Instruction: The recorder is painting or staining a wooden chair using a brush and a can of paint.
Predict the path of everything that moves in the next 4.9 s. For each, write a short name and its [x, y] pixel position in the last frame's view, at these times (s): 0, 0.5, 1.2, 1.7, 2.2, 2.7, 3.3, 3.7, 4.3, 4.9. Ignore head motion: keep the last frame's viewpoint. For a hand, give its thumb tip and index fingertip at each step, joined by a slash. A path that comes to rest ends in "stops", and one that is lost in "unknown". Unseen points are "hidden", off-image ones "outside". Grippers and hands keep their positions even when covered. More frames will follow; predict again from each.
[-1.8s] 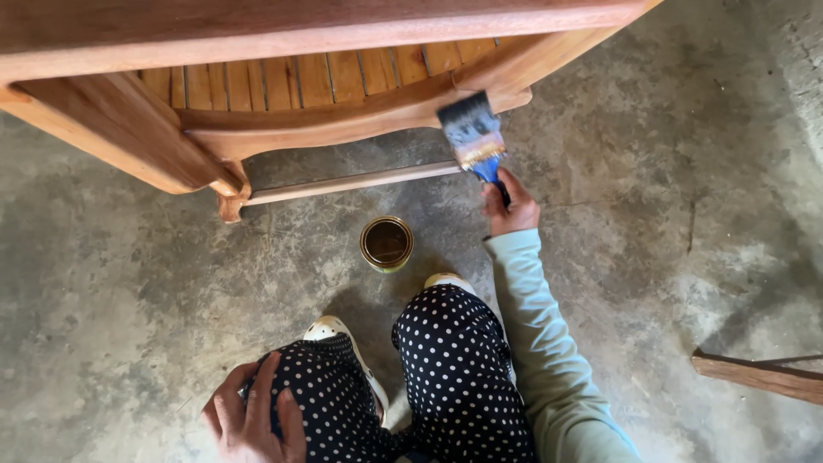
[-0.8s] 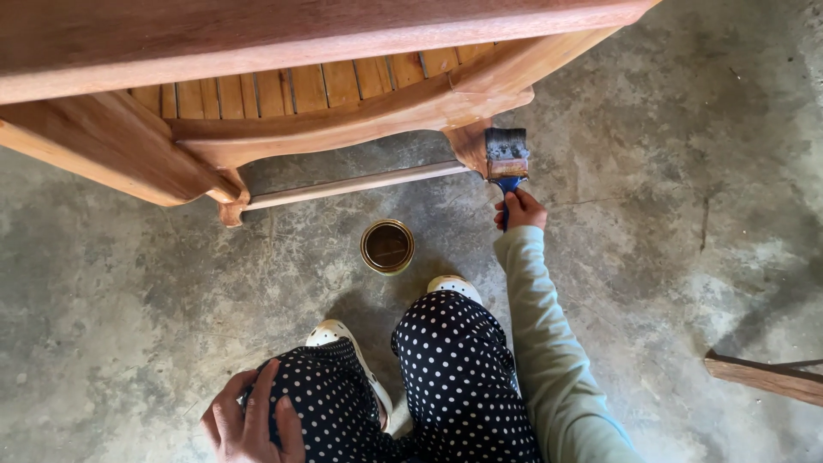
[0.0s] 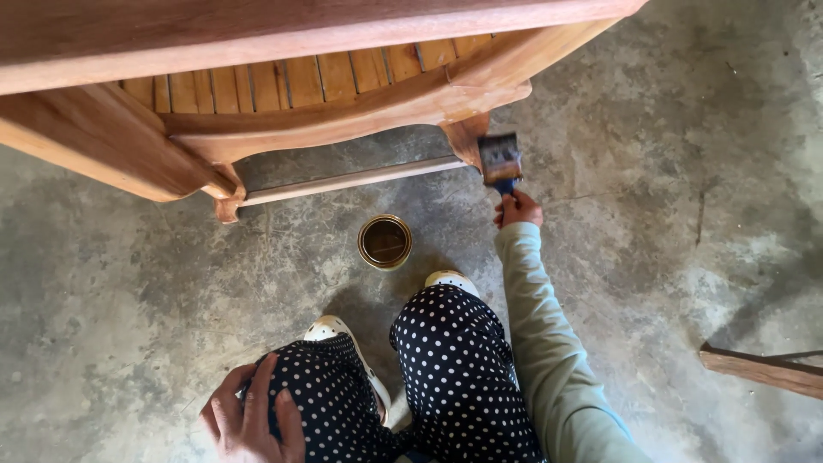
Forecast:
blue-handled paintbrush: [503, 174] [512, 222] [467, 213] [449, 182] [458, 184] [455, 185] [469, 195] [461, 187] [464, 184] [465, 191]
left hand: [284, 395]/[271, 361] outside [345, 393]/[316, 365] [351, 379]/[325, 350] [356, 378]/[330, 346] stops
right hand: [506, 195]/[505, 189] [517, 244]/[516, 236] [473, 237]/[472, 229] [456, 207]/[458, 196] [463, 210]/[460, 201] [461, 209]/[459, 201] [474, 213]/[471, 209] stops

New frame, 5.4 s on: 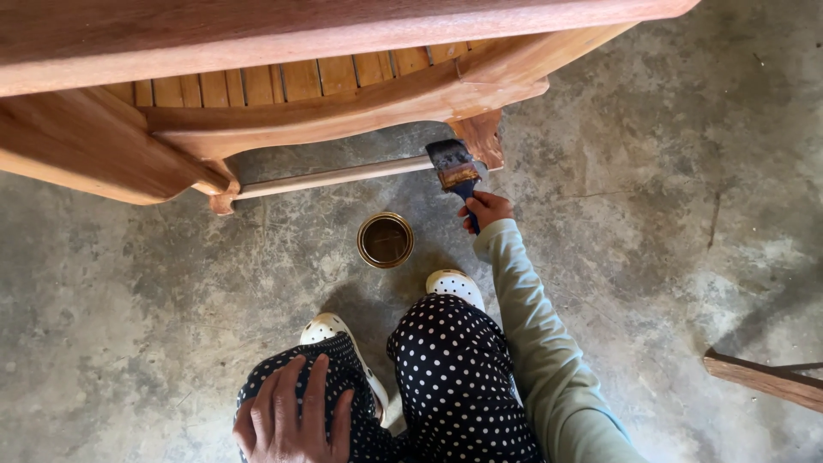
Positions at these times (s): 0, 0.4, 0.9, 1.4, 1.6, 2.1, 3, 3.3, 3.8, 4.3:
blue-handled paintbrush: [459, 176] [447, 178] [438, 146] [527, 137] [443, 136] [434, 146] [529, 111] [518, 128] [545, 115] [488, 137]
right hand: [470, 199]/[465, 191] [466, 214]/[464, 192] [470, 180]/[465, 158] [542, 183]/[542, 155] [480, 174]/[476, 146] [465, 183]/[462, 158] [550, 154]/[551, 128] [537, 169]/[540, 145] [564, 158]/[569, 136] [518, 170]/[519, 147]

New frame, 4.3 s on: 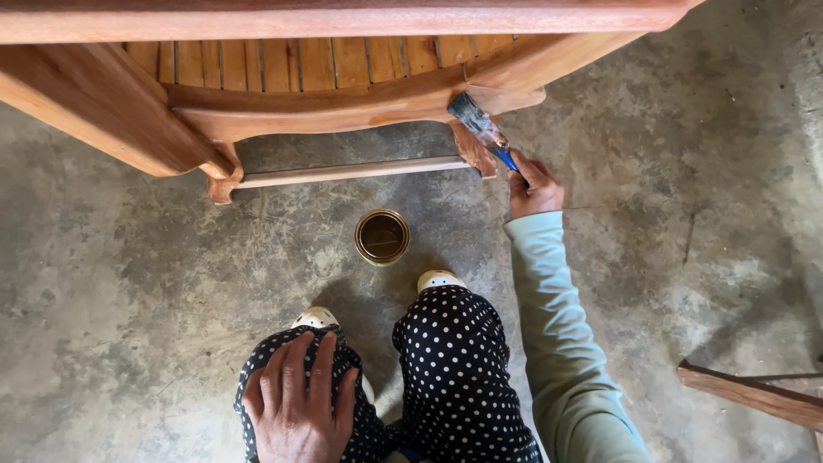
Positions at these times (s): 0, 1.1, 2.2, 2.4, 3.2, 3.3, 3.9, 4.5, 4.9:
blue-handled paintbrush: [492, 140] [476, 148] [470, 138] [485, 140] [492, 165] [476, 178] [407, 278] [487, 195] [525, 149]
left hand: [352, 371]/[327, 336] [348, 377]/[322, 340] [346, 377]/[319, 339] [345, 375]/[319, 339] [350, 381]/[326, 345] [365, 381]/[342, 343] [429, 314]/[445, 303] [466, 233]/[463, 224] [497, 191]/[503, 159]
right hand: [518, 172]/[520, 151] [498, 182]/[498, 164] [493, 171]/[493, 148] [503, 176]/[504, 156] [508, 211]/[510, 182] [497, 229]/[497, 196] [443, 372]/[449, 313] [429, 362]/[437, 304] [432, 319]/[445, 282]

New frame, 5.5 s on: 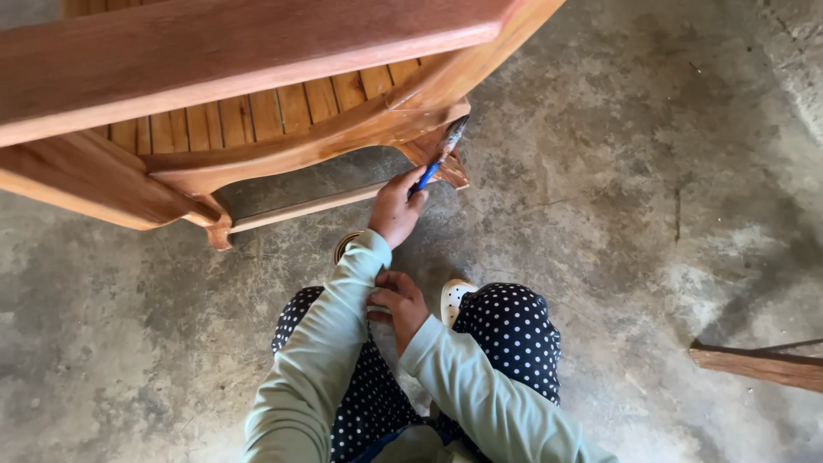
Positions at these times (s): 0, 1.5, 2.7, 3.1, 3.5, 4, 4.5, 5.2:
blue-handled paintbrush: [444, 150] [355, 163] [301, 205] [390, 172] [367, 175] [359, 174] [368, 168] [350, 176]
left hand: [425, 191]/[424, 165] [348, 201]/[343, 182] [296, 239]/[295, 223] [387, 207]/[383, 194] [373, 208]/[372, 203] [365, 206]/[365, 201] [364, 197]/[367, 187] [344, 211]/[345, 202]
right hand: [378, 292]/[378, 280] [350, 293]/[334, 300] [323, 317]/[310, 319] [371, 301]/[357, 301] [370, 300]/[355, 295] [363, 299]/[350, 295] [364, 302]/[351, 295] [353, 303]/[341, 300]

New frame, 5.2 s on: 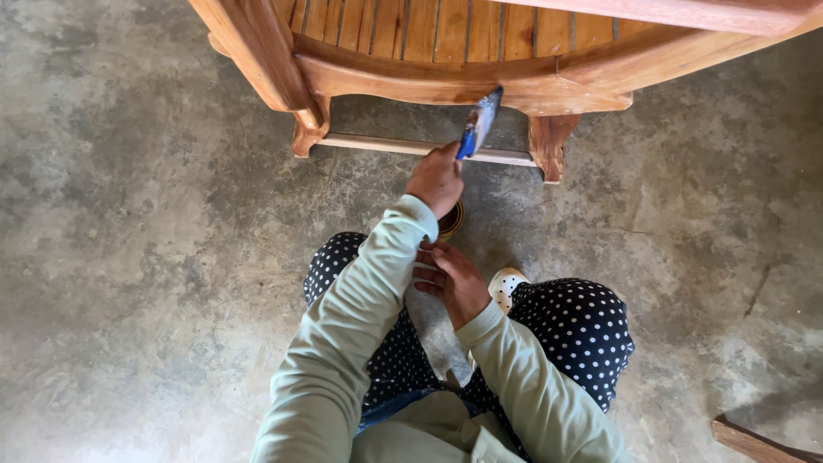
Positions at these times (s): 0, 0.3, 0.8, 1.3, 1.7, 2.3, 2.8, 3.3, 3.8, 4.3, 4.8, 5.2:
blue-handled paintbrush: [476, 127] [465, 122] [469, 132] [423, 123] [394, 131] [503, 134] [501, 130] [493, 133] [445, 137] [435, 130] [462, 132] [454, 121]
left hand: [456, 160]/[459, 151] [451, 154]/[455, 148] [451, 163]/[454, 154] [411, 153]/[413, 146] [386, 167]/[386, 157] [489, 172]/[487, 158] [485, 166]/[484, 153] [479, 158]/[483, 153] [434, 161]/[437, 157] [428, 155]/[432, 148] [444, 166]/[449, 149] [435, 152]/[441, 136]
right hand: [441, 251]/[424, 244] [441, 251]/[424, 245] [431, 259]/[415, 250] [423, 260]/[409, 253] [414, 263]/[403, 254] [454, 267]/[441, 254] [457, 263]/[445, 249] [452, 263]/[439, 250] [444, 263]/[432, 250] [439, 265]/[427, 252] [432, 268]/[420, 258] [434, 266]/[421, 258]

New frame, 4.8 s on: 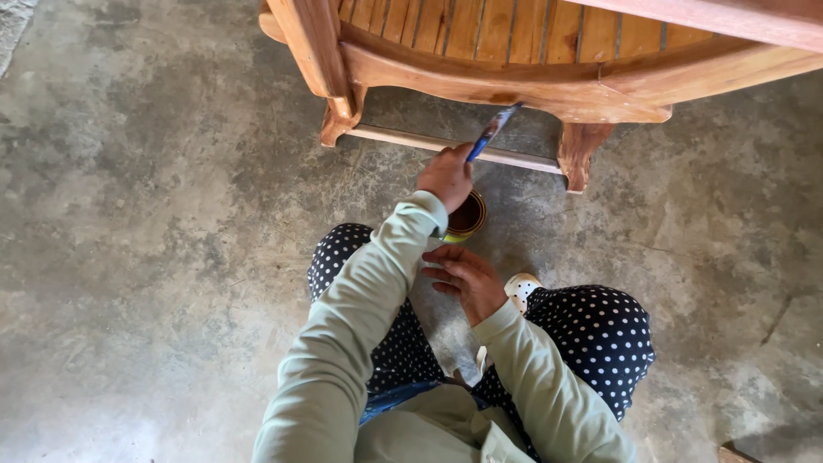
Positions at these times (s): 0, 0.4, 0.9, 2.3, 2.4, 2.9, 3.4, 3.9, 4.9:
blue-handled paintbrush: [490, 131] [483, 120] [433, 112] [387, 106] [404, 108] [448, 114] [523, 142] [478, 121] [353, 109]
left hand: [469, 164]/[475, 147] [462, 148]/[469, 133] [417, 146]/[416, 127] [393, 150]/[385, 126] [407, 152]/[399, 128] [449, 157]/[441, 132] [498, 179]/[504, 155] [461, 158]/[461, 136] [361, 148]/[352, 128]
right hand: [451, 263]/[439, 252] [453, 261]/[440, 252] [443, 262]/[430, 254] [439, 268]/[426, 257] [441, 268]/[428, 257] [449, 268]/[437, 256] [458, 270]/[450, 260] [449, 269]/[442, 263] [426, 271]/[419, 266]

